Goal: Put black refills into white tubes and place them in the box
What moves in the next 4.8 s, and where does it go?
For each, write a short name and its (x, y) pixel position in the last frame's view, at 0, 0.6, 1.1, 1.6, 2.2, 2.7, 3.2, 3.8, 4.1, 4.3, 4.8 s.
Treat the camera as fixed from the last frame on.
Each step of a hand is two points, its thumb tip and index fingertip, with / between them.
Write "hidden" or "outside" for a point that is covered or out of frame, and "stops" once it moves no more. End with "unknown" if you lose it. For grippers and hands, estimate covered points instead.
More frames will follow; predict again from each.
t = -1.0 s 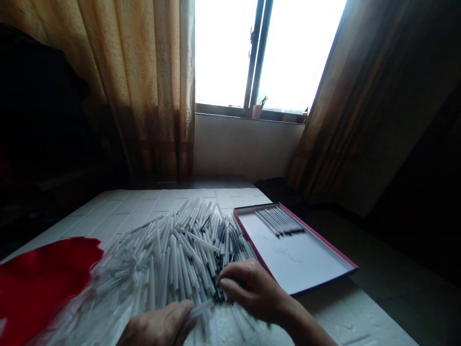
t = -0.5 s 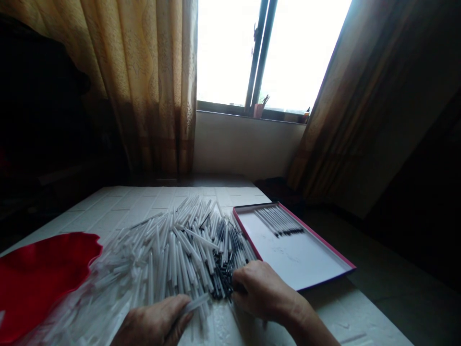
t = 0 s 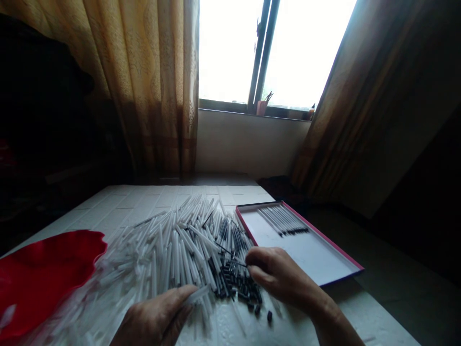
translucent white pen tube: hidden (183, 293) (193, 307) (183, 302) (193, 310) (193, 308) (192, 306) (192, 303) (195, 302) (195, 305) (193, 301)
black pen refill: (237, 261) (227, 275) (218, 297) hidden hidden hidden hidden hidden hidden hidden hidden
small black pen end cap: hidden hidden hidden hidden (251, 300) (213, 278) (210, 287) (208, 289) (211, 291) (213, 291) (212, 287)
right hand: (254, 268)/(249, 275) (246, 269)/(239, 275) (231, 290)/(225, 297) (262, 290)/(266, 303) (263, 305)/(252, 314) (215, 275)/(210, 278) (208, 285)/(206, 285) (215, 291)/(205, 289) (214, 291)/(207, 295) (214, 290)/(215, 306) (217, 289)/(211, 282)

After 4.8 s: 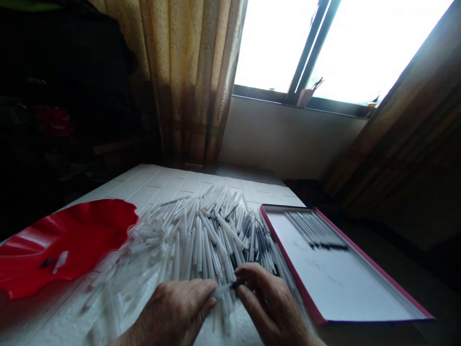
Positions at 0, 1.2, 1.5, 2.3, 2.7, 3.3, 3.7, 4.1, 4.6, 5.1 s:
small black pen end cap: (236, 284) (234, 289) (236, 290) (236, 292) (236, 291) (236, 293) (236, 295) (233, 291) stops
left hand: (215, 297)/(221, 296) (217, 301)/(220, 297) (220, 305)/(222, 299) (217, 304)/(220, 303) (218, 301)/(220, 302) (218, 303)/(219, 302) (219, 303)/(218, 306) (215, 298)/(216, 307) (215, 298)/(216, 308) (216, 302)/(218, 302)
right hand: (241, 287)/(235, 278) (241, 291)/(235, 296) (241, 289)/(238, 300) (239, 284)/(242, 308) (238, 291)/(235, 301) (239, 292)/(240, 307) (238, 287)/(243, 311) (240, 292)/(236, 300) (237, 289)/(235, 297) (241, 295)/(232, 296)

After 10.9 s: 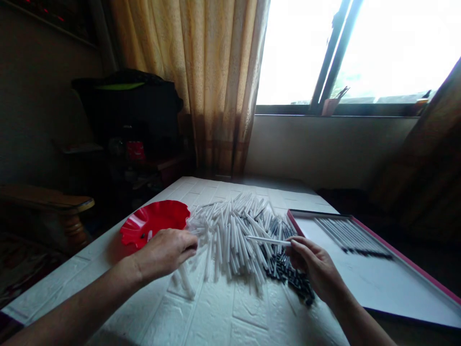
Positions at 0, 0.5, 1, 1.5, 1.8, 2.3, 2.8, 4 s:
translucent white pen tube: (272, 241) (265, 248) (269, 240) (268, 239) (267, 237) (267, 239) (264, 246) (256, 267)
small black pen end cap: (293, 244) (284, 251) (286, 246) (288, 249) (289, 248) (287, 249) (285, 258) hidden
clear pen cap: hidden (177, 270) (232, 246) (245, 244) (247, 242) (247, 244) (245, 249) (247, 272)
left hand: (194, 250)/(193, 256) (172, 274)/(177, 276) (223, 250)/(233, 245) (243, 245)/(248, 246) (246, 246)/(249, 247) (248, 247)/(250, 247) (243, 251)/(250, 252) (249, 274)/(240, 285)
right hand: (290, 239)/(284, 244) (276, 249)/(279, 250) (284, 243)/(277, 245) (284, 242)/(281, 248) (285, 242)/(282, 249) (285, 244)/(281, 249) (281, 256)/(274, 258) (263, 278)/(273, 301)

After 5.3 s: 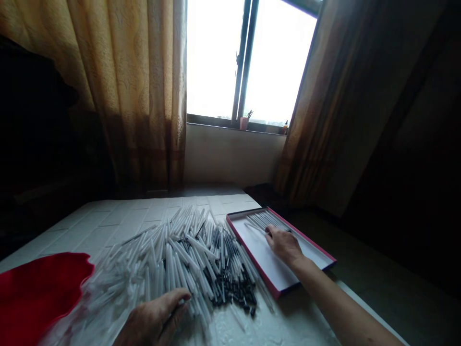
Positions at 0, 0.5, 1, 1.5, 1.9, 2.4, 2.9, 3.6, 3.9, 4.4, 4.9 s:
translucent white pen tube: (262, 231) (271, 231) (273, 232) (257, 228) stops
translucent white pen tube: hidden hidden hidden hidden (198, 247) (195, 255) (190, 290) (184, 293) stops
right hand: (263, 235)/(265, 231) (257, 240)/(259, 233) (258, 240)/(260, 233) (247, 231)/(251, 226) (213, 252)/(217, 256) (208, 264)/(209, 268) (208, 272)/(206, 285) (223, 280)/(222, 287) (226, 279)/(222, 288) (224, 280)/(220, 290) (227, 250)/(225, 254)

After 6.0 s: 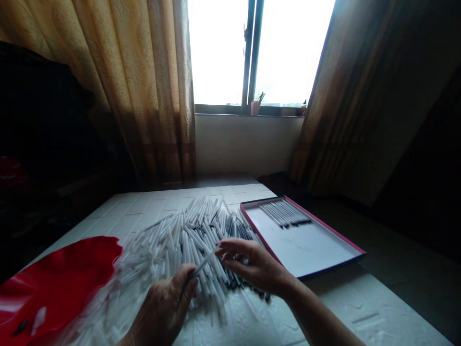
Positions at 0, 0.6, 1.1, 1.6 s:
small black pen end cap: hidden hidden (235, 255) (221, 260)
right hand: (223, 260)/(215, 251) (241, 271)/(236, 274) (236, 260)/(231, 262) (223, 264)/(217, 263)

